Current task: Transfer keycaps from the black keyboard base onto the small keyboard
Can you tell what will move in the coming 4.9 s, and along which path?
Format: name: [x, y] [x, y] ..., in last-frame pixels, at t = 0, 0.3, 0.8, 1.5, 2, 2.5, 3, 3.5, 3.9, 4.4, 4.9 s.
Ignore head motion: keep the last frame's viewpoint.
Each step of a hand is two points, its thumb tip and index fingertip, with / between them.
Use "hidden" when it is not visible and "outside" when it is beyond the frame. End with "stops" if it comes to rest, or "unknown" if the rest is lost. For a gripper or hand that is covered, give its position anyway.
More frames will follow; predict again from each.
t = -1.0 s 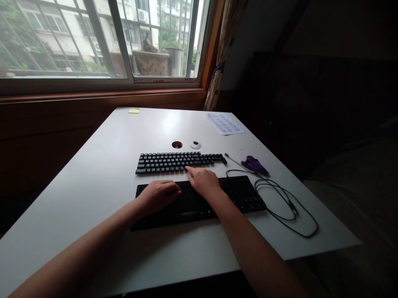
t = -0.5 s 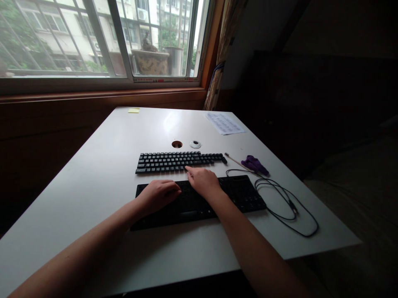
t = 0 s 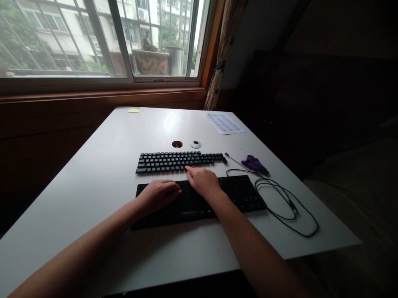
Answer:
wire keycap puller: hidden hidden [209, 170] [218, 195] [218, 193] [215, 195] [192, 188] [191, 190] [191, 191] [196, 190] [190, 200]
black keycap: hidden hidden hidden hidden hidden [202, 200] [179, 187] [178, 188] [178, 189] [180, 188] [180, 197]
right hand: [189, 174]/[186, 167] [190, 172]/[187, 165] [206, 164]/[198, 173] [217, 190]/[218, 202] [218, 186]/[216, 198] [217, 185]/[214, 195] [198, 186]/[193, 188] [194, 189]/[190, 191] [196, 188]/[192, 190] [202, 189]/[195, 190] [188, 200]/[184, 194]

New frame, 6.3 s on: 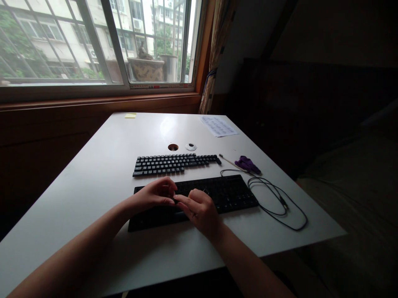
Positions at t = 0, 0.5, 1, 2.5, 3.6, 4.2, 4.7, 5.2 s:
wire keycap puller: [185, 203] [185, 203] [184, 205] [183, 204] [183, 204] [184, 203] [204, 185] [200, 179]
black keycap: [175, 200] [174, 200] [174, 202] [172, 202] [173, 202] [174, 201] [192, 178] [190, 174]
left hand: [173, 204]/[173, 192] [173, 204]/[174, 193] [171, 206]/[173, 195] [171, 207]/[173, 197] [171, 207]/[173, 198] [173, 205]/[175, 197] [175, 196]/[176, 196] [175, 197]/[176, 198]
right hand: [180, 204]/[175, 197] [180, 204]/[175, 197] [178, 206]/[173, 199] [176, 208]/[172, 200] [177, 209]/[173, 202] [179, 207]/[174, 200] [195, 183]/[192, 176] [192, 175]/[190, 173]

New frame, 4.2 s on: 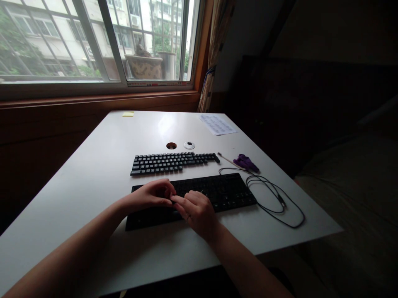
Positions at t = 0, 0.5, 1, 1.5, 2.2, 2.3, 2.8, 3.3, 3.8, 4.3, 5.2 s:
wire keycap puller: [182, 202] [202, 184] [198, 178] [195, 173] [191, 176] [191, 176] [190, 175] [190, 175] [186, 176] [186, 177] [190, 175]
black keycap: [172, 199] [190, 177] [188, 172] [188, 172] [185, 171] [185, 171] [185, 170] [185, 170] hidden hidden [185, 170]
left hand: [171, 204]/[174, 196] [173, 194]/[174, 195] stops
right hand: [177, 205]/[172, 199] [194, 181]/[190, 175] [191, 174]/[189, 172] [192, 174]/[189, 169] [191, 174]/[186, 168] [190, 174]/[185, 168] [190, 174]/[185, 167] [189, 174]/[185, 167] [187, 175]/[182, 166] [187, 176]/[182, 167] [189, 175]/[185, 167]

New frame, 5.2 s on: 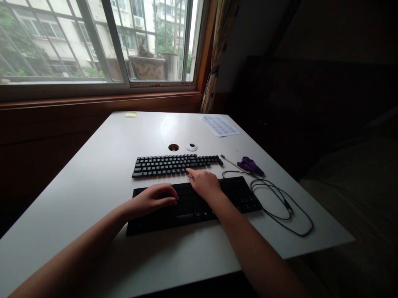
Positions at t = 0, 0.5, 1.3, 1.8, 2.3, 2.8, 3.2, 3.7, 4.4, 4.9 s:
wire keycap puller: [192, 178] [201, 170] [230, 196] [222, 197] [219, 197] [219, 197] [218, 195] [230, 195] [233, 198] [234, 200]
right hand: [192, 177]/[188, 169] [199, 167]/[197, 164] [229, 187]/[229, 195] [221, 187]/[222, 197] [218, 184]/[219, 195] [217, 184]/[219, 195] [216, 182]/[217, 194] [233, 183]/[230, 190] [236, 188]/[234, 195] [238, 192]/[236, 196]

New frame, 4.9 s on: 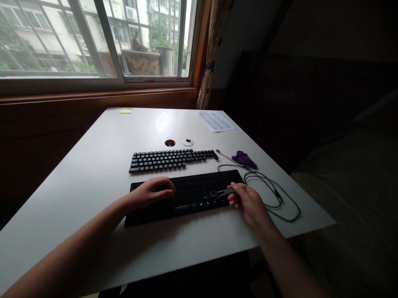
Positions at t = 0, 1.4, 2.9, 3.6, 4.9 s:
wire keycap puller: [228, 191] [227, 191] [211, 190] [216, 191] [217, 188]
right hand: [232, 183]/[230, 188] [231, 185]/[227, 187] [206, 191]/[209, 197] [211, 191]/[211, 196] [210, 186]/[211, 196]

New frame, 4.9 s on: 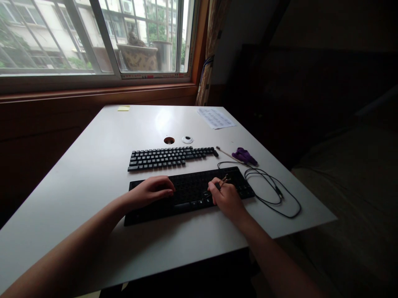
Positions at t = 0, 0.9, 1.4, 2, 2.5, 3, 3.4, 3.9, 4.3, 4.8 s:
wire keycap puller: [217, 185] [219, 185] [213, 182] [182, 174] [177, 180] [176, 180] [176, 179] [175, 179] [178, 179] [181, 178]
black keycap: [206, 195] [207, 196] [193, 191] [166, 174] [169, 180] [170, 181] [167, 177] stops
left hand: [173, 192]/[173, 193] [173, 192]/[173, 193] [172, 192]/[176, 187] [168, 182]/[171, 177] [171, 185]/[171, 183] [171, 187]/[175, 182] [169, 181]/[172, 177] [164, 180]/[165, 173] [167, 183]/[165, 176] [165, 181]/[165, 173]
right hand: [210, 183]/[211, 193] [214, 181]/[214, 191] [205, 177]/[203, 185] [195, 170]/[195, 166] [178, 183]/[175, 184] [180, 181]/[177, 184] [178, 183]/[177, 183] [180, 183]/[178, 187] [185, 183]/[182, 187] [185, 182]/[186, 179]

